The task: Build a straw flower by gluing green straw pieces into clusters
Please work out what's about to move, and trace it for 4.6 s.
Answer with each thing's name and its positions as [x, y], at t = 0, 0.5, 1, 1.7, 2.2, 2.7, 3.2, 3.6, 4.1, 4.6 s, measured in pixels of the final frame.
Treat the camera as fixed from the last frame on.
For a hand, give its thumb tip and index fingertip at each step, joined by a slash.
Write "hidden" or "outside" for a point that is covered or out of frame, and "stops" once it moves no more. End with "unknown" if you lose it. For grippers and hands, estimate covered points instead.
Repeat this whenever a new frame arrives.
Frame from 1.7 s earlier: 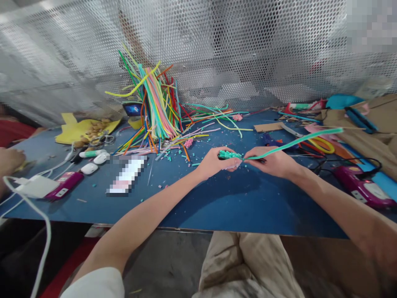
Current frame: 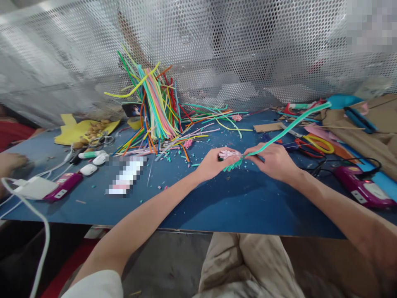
green and pink straw flower on wire stems: [231, 160] [230, 158] [231, 161] [234, 163] [234, 163] [234, 165] [231, 162] [223, 156] [224, 158] [228, 161]
long green fuzzy straw: [285, 131] [273, 122] [273, 128] [261, 124] [253, 124] [253, 124] [273, 144] [266, 174] [257, 173] [266, 180]
left hand: [239, 159]/[238, 156] [238, 155]/[239, 154] [239, 161]/[237, 149] [239, 164]/[238, 159] [238, 164]/[239, 161] [239, 164]/[238, 161] [236, 161]/[237, 160] [230, 152]/[231, 151] [233, 155]/[234, 154] [241, 159]/[238, 159]
right hand: [249, 157]/[243, 156] [248, 157]/[246, 154] [247, 159]/[243, 158] [245, 160]/[243, 158] [244, 160]/[242, 161] [244, 159]/[243, 158] [244, 160]/[243, 160] [250, 166]/[237, 164] [241, 161]/[239, 157] [242, 161]/[242, 169]

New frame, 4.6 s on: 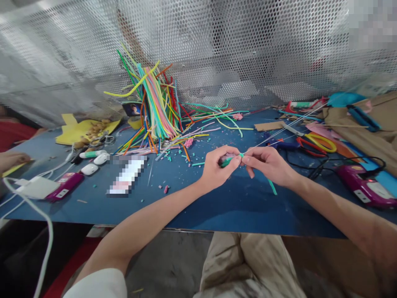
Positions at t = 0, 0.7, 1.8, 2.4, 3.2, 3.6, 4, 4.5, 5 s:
green and pink straw flower on wire stems: [229, 161] [230, 174] [231, 172] [237, 162] [240, 174] [237, 180] [240, 160] [241, 169] [243, 162]
left hand: [242, 159]/[239, 158] [244, 167]/[241, 168] [241, 155]/[241, 165] [233, 153]/[239, 147] [245, 174]/[254, 173] [235, 171]/[257, 181] [253, 173]/[245, 148] [242, 165]/[251, 164] [257, 173]/[248, 151]
right hand: [243, 160]/[243, 168] [247, 167]/[244, 164] [244, 166]/[242, 166] [249, 154]/[248, 155] [251, 160]/[248, 159] [249, 165]/[249, 166] [251, 150]/[251, 151] [253, 158]/[248, 158] [251, 152]/[252, 154]

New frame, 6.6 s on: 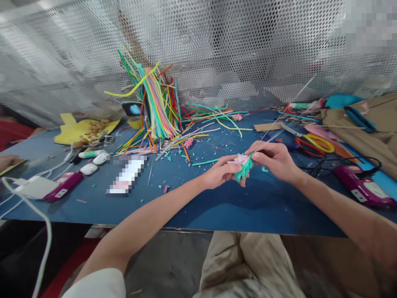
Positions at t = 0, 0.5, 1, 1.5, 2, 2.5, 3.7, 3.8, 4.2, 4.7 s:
green and pink straw flower on wire stems: [243, 166] [244, 165] [238, 166] [238, 174] [243, 165] [245, 181] [233, 179] [231, 179] [238, 169] [229, 155]
long green fuzzy straw: [264, 169] hidden hidden hidden hidden hidden hidden hidden hidden [243, 153]
left hand: [242, 168]/[249, 167] [253, 178]/[248, 153] [241, 169]/[250, 164] [236, 164]/[258, 172] [255, 175]/[249, 159] [245, 179]/[260, 183] [231, 172]/[244, 183] [230, 173]/[244, 186] [242, 161]/[249, 157] [237, 155]/[235, 154]
right hand: [252, 156]/[249, 157] [250, 155]/[252, 156] [252, 156]/[250, 155] [252, 156]/[244, 157] [248, 153]/[248, 156] [248, 162]/[245, 164] [251, 160]/[244, 158] [251, 161]/[245, 160] [251, 152]/[251, 156] [246, 155]/[244, 156]

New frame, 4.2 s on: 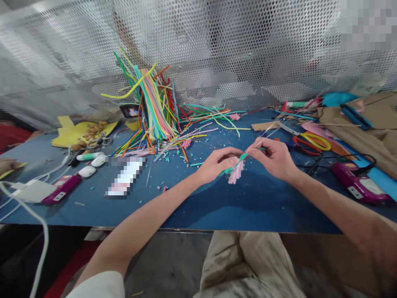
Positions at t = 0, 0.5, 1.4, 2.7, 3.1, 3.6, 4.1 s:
green and pink straw flower on wire stems: [235, 169] [227, 155] [235, 172] [234, 179] [234, 160] [232, 171] [232, 166]
left hand: [239, 160]/[246, 157] [235, 155]/[233, 154] [243, 163]/[245, 170] [246, 167]/[244, 177] [246, 165]/[245, 158] [242, 160]/[242, 163] [245, 167]/[245, 163]
right hand: [248, 151]/[248, 156] [243, 154]/[242, 156] [246, 160]/[242, 161] [248, 167]/[243, 164] [247, 152]/[246, 153] [246, 160]/[241, 155] [246, 160]/[246, 159]

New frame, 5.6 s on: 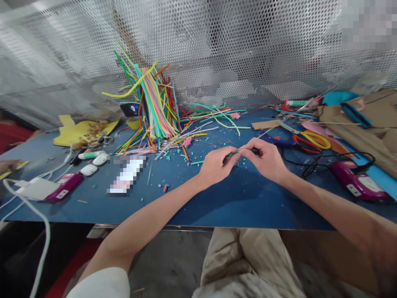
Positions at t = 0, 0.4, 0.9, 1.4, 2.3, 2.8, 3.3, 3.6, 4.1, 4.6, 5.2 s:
green and pink straw flower on wire stems: [231, 157] [234, 176] [230, 166] [226, 156] [232, 155] [231, 157] [230, 158] [228, 159] [221, 154] [226, 158] [211, 171]
long green fuzzy straw: hidden hidden hidden [248, 152] [248, 149] [246, 150] [249, 150] [248, 156] [239, 151] [242, 152] [238, 163]
left hand: [241, 156]/[239, 159] [244, 164]/[243, 175] [244, 162]/[243, 163] [236, 155]/[234, 158] [235, 156]/[231, 156] [232, 159]/[229, 158] [231, 160]/[229, 159] [230, 160]/[228, 160] [223, 155]/[220, 156] [227, 160]/[224, 160] [195, 143]/[194, 135]
right hand: [242, 151]/[242, 154] [246, 159]/[243, 161] [241, 157]/[239, 160] [247, 157]/[242, 154] [257, 149]/[253, 151] [255, 150]/[252, 149] [253, 150]/[255, 151] [252, 158]/[256, 158] [258, 150]/[251, 141] [253, 154]/[249, 157] [253, 157]/[248, 155]

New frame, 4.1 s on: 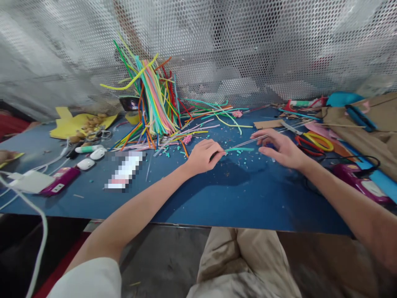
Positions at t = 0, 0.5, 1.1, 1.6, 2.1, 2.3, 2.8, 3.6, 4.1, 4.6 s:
green and pink straw flower on wire stems: [222, 152] [227, 157] [212, 170] [212, 170] [212, 170] [212, 170] [229, 164] [222, 164] [204, 163] [199, 162]
long green fuzzy straw: [241, 150] [244, 152] [239, 162] [239, 162] [240, 161] [240, 163] [245, 159] [235, 161] [239, 161] [242, 165]
left hand: [223, 154]/[221, 155] [228, 158]/[225, 159] [196, 141]/[195, 132] [139, 167]/[118, 155] [143, 165]/[126, 152] [188, 163]/[184, 146] [229, 164]/[229, 162] [223, 165]/[223, 164] [235, 163]/[235, 161] [235, 165]/[236, 165]
right hand: [260, 150]/[254, 140] [255, 154]/[250, 157] [254, 157]/[249, 155] [253, 156]/[247, 155] [253, 156]/[246, 156] [252, 158]/[246, 157] [254, 155]/[252, 152] [247, 159]/[241, 159] [245, 161]/[236, 152] [245, 162]/[241, 165]

